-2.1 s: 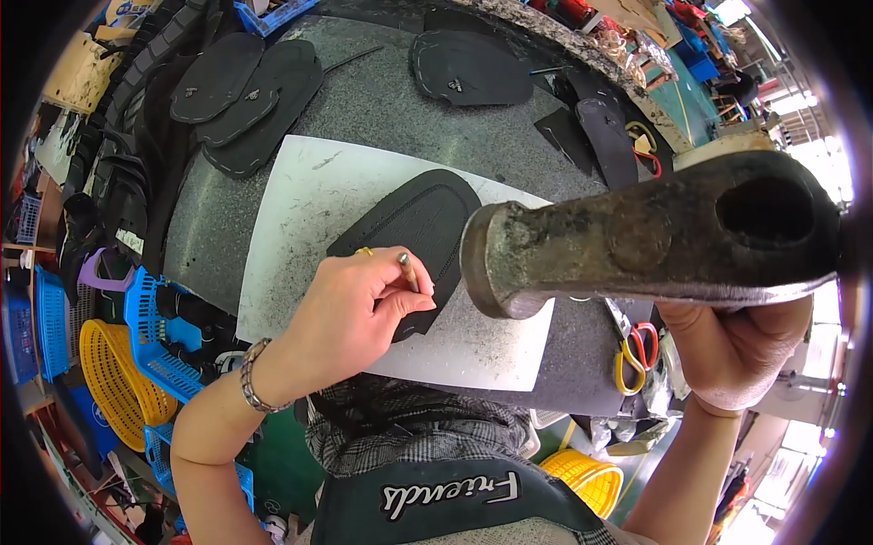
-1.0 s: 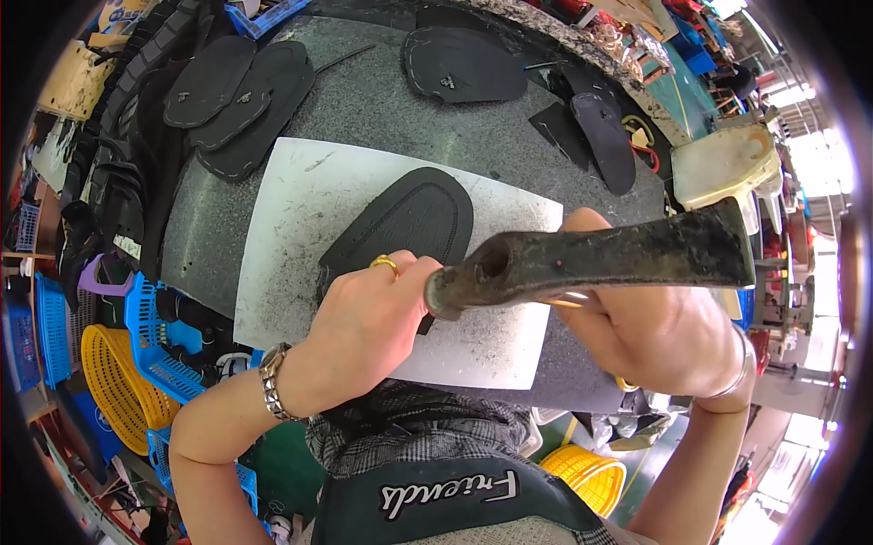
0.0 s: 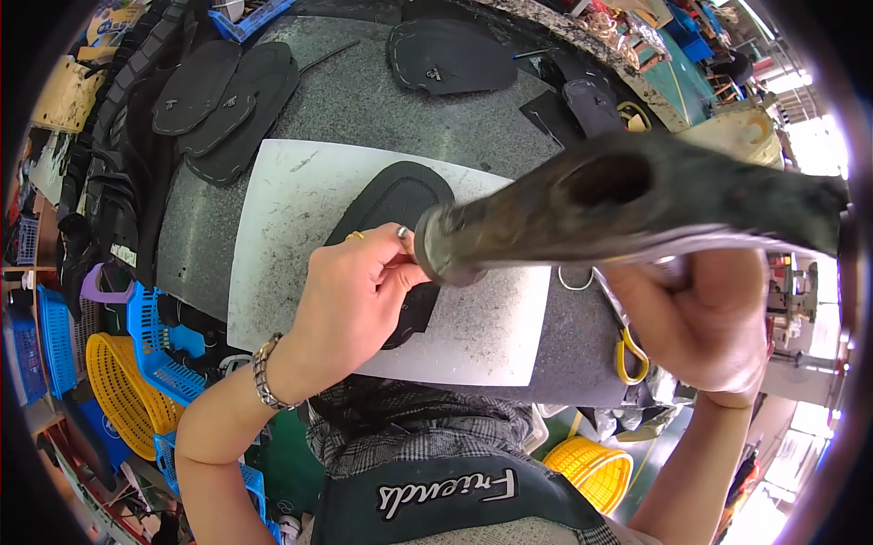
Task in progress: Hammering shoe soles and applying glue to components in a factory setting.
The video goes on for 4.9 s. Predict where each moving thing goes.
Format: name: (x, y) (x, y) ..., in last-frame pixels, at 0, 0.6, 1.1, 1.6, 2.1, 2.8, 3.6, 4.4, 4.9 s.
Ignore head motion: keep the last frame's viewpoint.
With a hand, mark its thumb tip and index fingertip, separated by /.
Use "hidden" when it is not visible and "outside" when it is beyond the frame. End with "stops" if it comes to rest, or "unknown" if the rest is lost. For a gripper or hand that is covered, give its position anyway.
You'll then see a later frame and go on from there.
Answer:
metal cobbler's hammer: (634, 204) (569, 224) (558, 230) (414, 262) (460, 236) (511, 167) (492, 248) (527, 140) (472, 232)
thin metal punch tool: (406, 240) (382, 251) (360, 260) (214, 258) (321, 293) (320, 286) hidden (323, 270) (322, 288)
black shoe tongue piece: (393, 221) (392, 257) (303, 232) (308, 256) (312, 245) (303, 247) (311, 247) (307, 239) (317, 244)
left hand: (425, 266)/(417, 259) (354, 260)/(312, 224) (362, 322)/(326, 278) (246, 288)/(225, 258) (347, 312)/(344, 295) (337, 298)/(339, 294) (356, 308)/(356, 304) (343, 284)/(342, 281) (340, 289)/(343, 287)
right hand: (593, 278)/(588, 229) (575, 259)/(575, 232) (554, 257)/(559, 228) (447, 270)/(420, 244) (477, 250)/(469, 230) (495, 264)/(458, 195) (511, 273)/(478, 219) (511, 215)/(497, 125) (497, 259)/(479, 210)

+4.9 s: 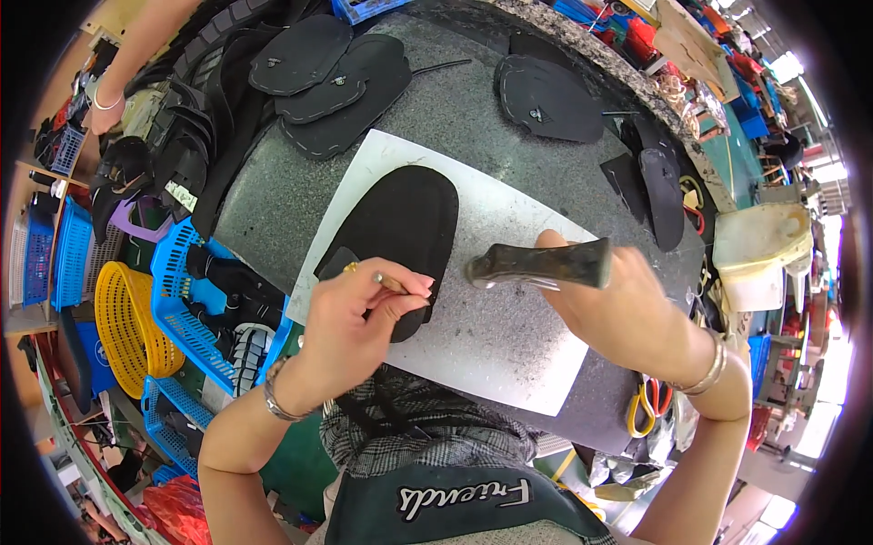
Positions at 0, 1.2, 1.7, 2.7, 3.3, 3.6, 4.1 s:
metal cobbler's hammer: (539, 266) (608, 235) (592, 243) (576, 196) (609, 127) (567, 181) (607, 115)
thin metal punch tool: (393, 285) hidden hidden hidden (410, 202) (421, 206) (414, 190)
black shoe tongue piece: (396, 243) (383, 234) (396, 236) (394, 225) (416, 274) stops
left hand: (410, 289)/(413, 288) (416, 283)/(422, 277) (422, 271)/(432, 266) (430, 259)/(437, 252) (434, 236)/(427, 225) (441, 229)/(433, 224) (442, 222)/(433, 213)
right hand: (555, 294)/(550, 247) (562, 254)/(558, 215) (566, 260)/(555, 236) (572, 243)/(543, 207) (577, 196)/(555, 153) (570, 220)/(549, 189) (578, 188)/(555, 140)

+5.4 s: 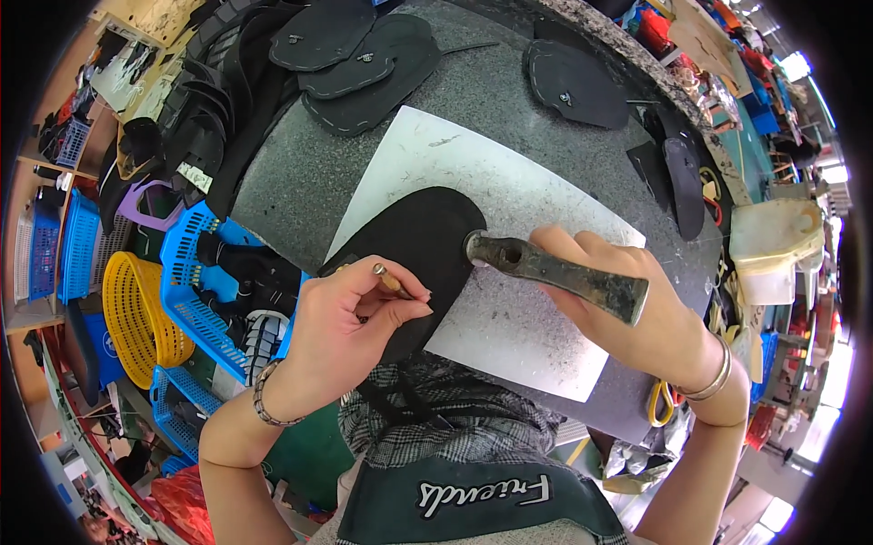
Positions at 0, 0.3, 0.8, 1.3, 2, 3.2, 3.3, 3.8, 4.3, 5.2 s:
metal cobbler's hammer: (557, 272) (572, 219) (658, 281) (664, 259) (646, 254) (651, 215) (659, 206) (650, 196) (616, 191) (598, 169)
thin metal punch tool: (391, 281) (415, 290) (416, 270) hidden hidden (423, 211) (423, 208) (427, 193) (420, 192) (406, 190)
black shoe tongue piece: (413, 253) (414, 251) (411, 237) (389, 238) (398, 239) (424, 295) (404, 227) (430, 289) (407, 220) (434, 275)
left hand: (414, 305)/(413, 292) (428, 305)/(423, 294) (431, 287)/(425, 282) (430, 290)/(429, 284) (433, 285)/(435, 277) (449, 251)/(446, 240) (449, 254)/(453, 243) (450, 227)/(454, 218) (463, 231)/(460, 220) (439, 188)/(428, 188)
right hand: (566, 285)/(555, 252) (568, 288)/(570, 237) (608, 336)/(611, 293) (620, 322)/(612, 268) (625, 322)/(612, 267) (619, 308)/(611, 235) (626, 294)/(621, 219) (639, 274)/(624, 204) (631, 262)/(617, 205) (624, 236)/(624, 197)

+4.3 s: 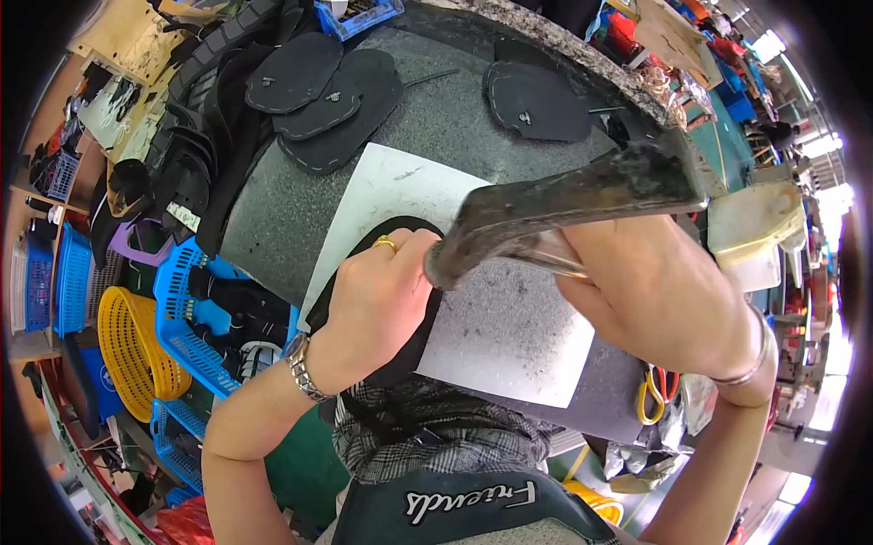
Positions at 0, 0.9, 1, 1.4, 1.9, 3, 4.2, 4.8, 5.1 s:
metal cobbler's hammer: (559, 207) (545, 188) (556, 194) (570, 215) (535, 223) (565, 250) (572, 255) (571, 247) (569, 247)
thin metal punch tool: (384, 226) (370, 226) (332, 217) (376, 373) (350, 341) hidden (420, 212) (398, 206) (398, 205)
black shoe tongue piece: (375, 252) (402, 301) (397, 299) (351, 311) (337, 359) (478, 267) (482, 268) (467, 255) (466, 256)
left hand: (428, 258)/(424, 249) (401, 222)/(391, 222) (396, 234)/(384, 222) (352, 374)/(369, 315) (333, 361)/(356, 303) (462, 262)/(462, 231) (428, 245)/(449, 232) (421, 228)/(433, 220) (420, 229)/(432, 220)
right hand: (581, 272)/(560, 221) (577, 247)/(571, 211) (578, 250)/(576, 217) (569, 256)/(581, 231) (533, 270)/(550, 245) (511, 276)/(538, 269) (534, 267)/(555, 267) (548, 255)/(548, 257) (548, 252)/(544, 256)

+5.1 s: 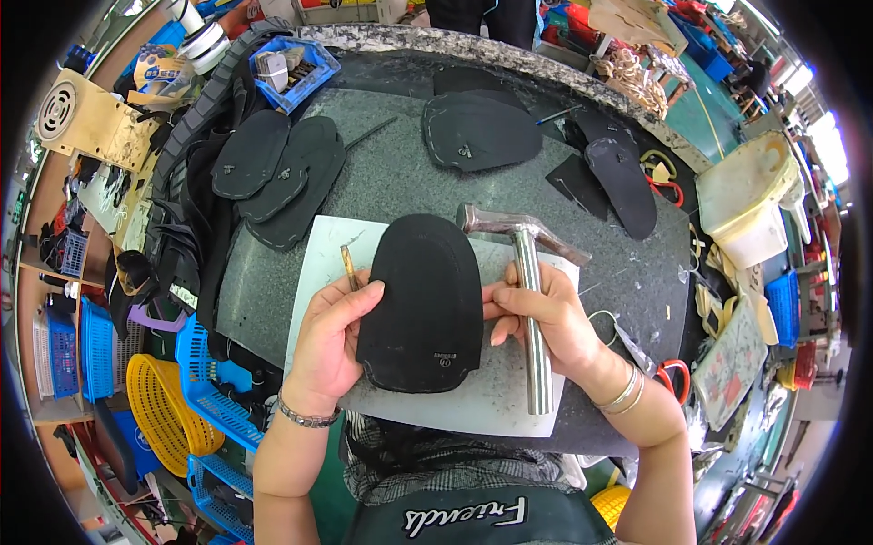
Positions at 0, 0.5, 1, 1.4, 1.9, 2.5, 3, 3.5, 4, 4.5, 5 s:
metal cobbler's hammer: (528, 275) (620, 218) (585, 387) (595, 376) (668, 353) (672, 356) (678, 343) (677, 344) (651, 348) (682, 326) (692, 295)
thin metal punch tool: (351, 268) (491, 420) (449, 356) (486, 347) (513, 369) (504, 351) (496, 336) (508, 337) (508, 326) (509, 315) (491, 348)
black shoe tongue piece: (421, 305) (476, 326) (476, 327) (469, 316) (465, 319) (464, 318) (467, 310) (465, 312) (470, 316) (458, 308) (448, 313)
left hand: (374, 287)/(386, 276) (452, 404)/(485, 371) (446, 362)/(467, 343) (500, 367)/(506, 355) (503, 374)/(511, 366) (510, 366)/(507, 365) (510, 355)/(510, 355) (514, 359)/(514, 356) (526, 362)/(530, 353) (518, 346)/(524, 338) (517, 348)/(517, 340)
right hand: (503, 286)/(504, 289) (580, 245)/(590, 241) (592, 411)/(602, 389) (591, 396)/(607, 383) (623, 372)/(624, 335) (650, 367)/(650, 344) (654, 357)/(653, 337) (642, 360)/(648, 332) (634, 364)/(639, 353) (639, 355)/(647, 332) (651, 334)/(656, 303)

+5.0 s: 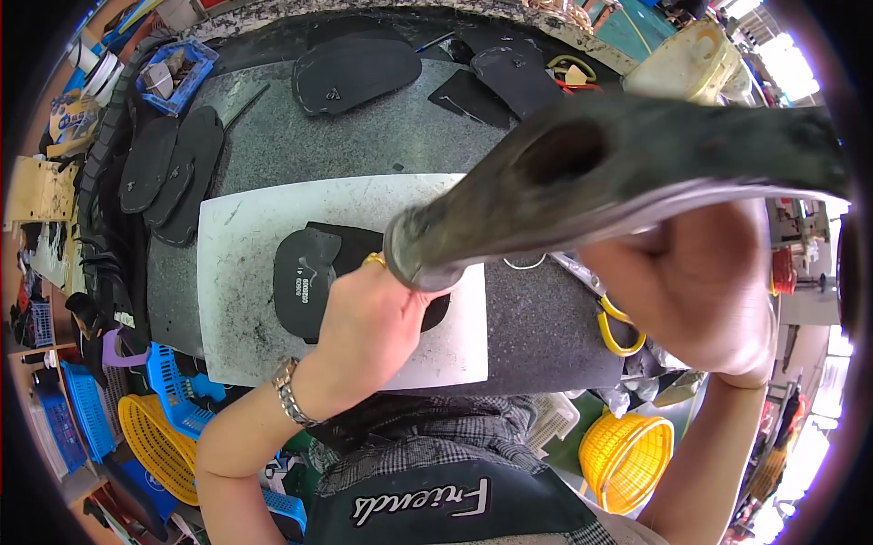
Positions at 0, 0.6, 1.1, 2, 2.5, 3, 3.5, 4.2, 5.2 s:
metal cobbler's hammer: (614, 170) (506, 209) (478, 254) (553, 221) (618, 224) (629, 208) (512, 270) (595, 257) (623, 199)
thin metal punch tool: (399, 291) (390, 335) (393, 323) (397, 299) (397, 291) (393, 279) (379, 268) (389, 270) hidden
black shoe tongue piece: (344, 262) (370, 262) (391, 251) (397, 244) (397, 243) (403, 238) (402, 243) (404, 240) (390, 231)
left hand: (432, 285)/(428, 276) (376, 336)/(404, 293) (333, 277)/(358, 260) (405, 314)/(403, 307) (409, 303)/(410, 300) (407, 293)/(407, 294) (402, 286)/(403, 281) (415, 289)/(409, 284) (420, 278)/(423, 270)
right hand: (570, 234)/(557, 187) (527, 244)/(529, 229) (495, 275)/(492, 239) (548, 290)/(541, 238) (592, 289)/(582, 240) (607, 287)/(600, 235) (553, 306)/(557, 290) (590, 305)/(566, 273) (608, 286)/(589, 233)

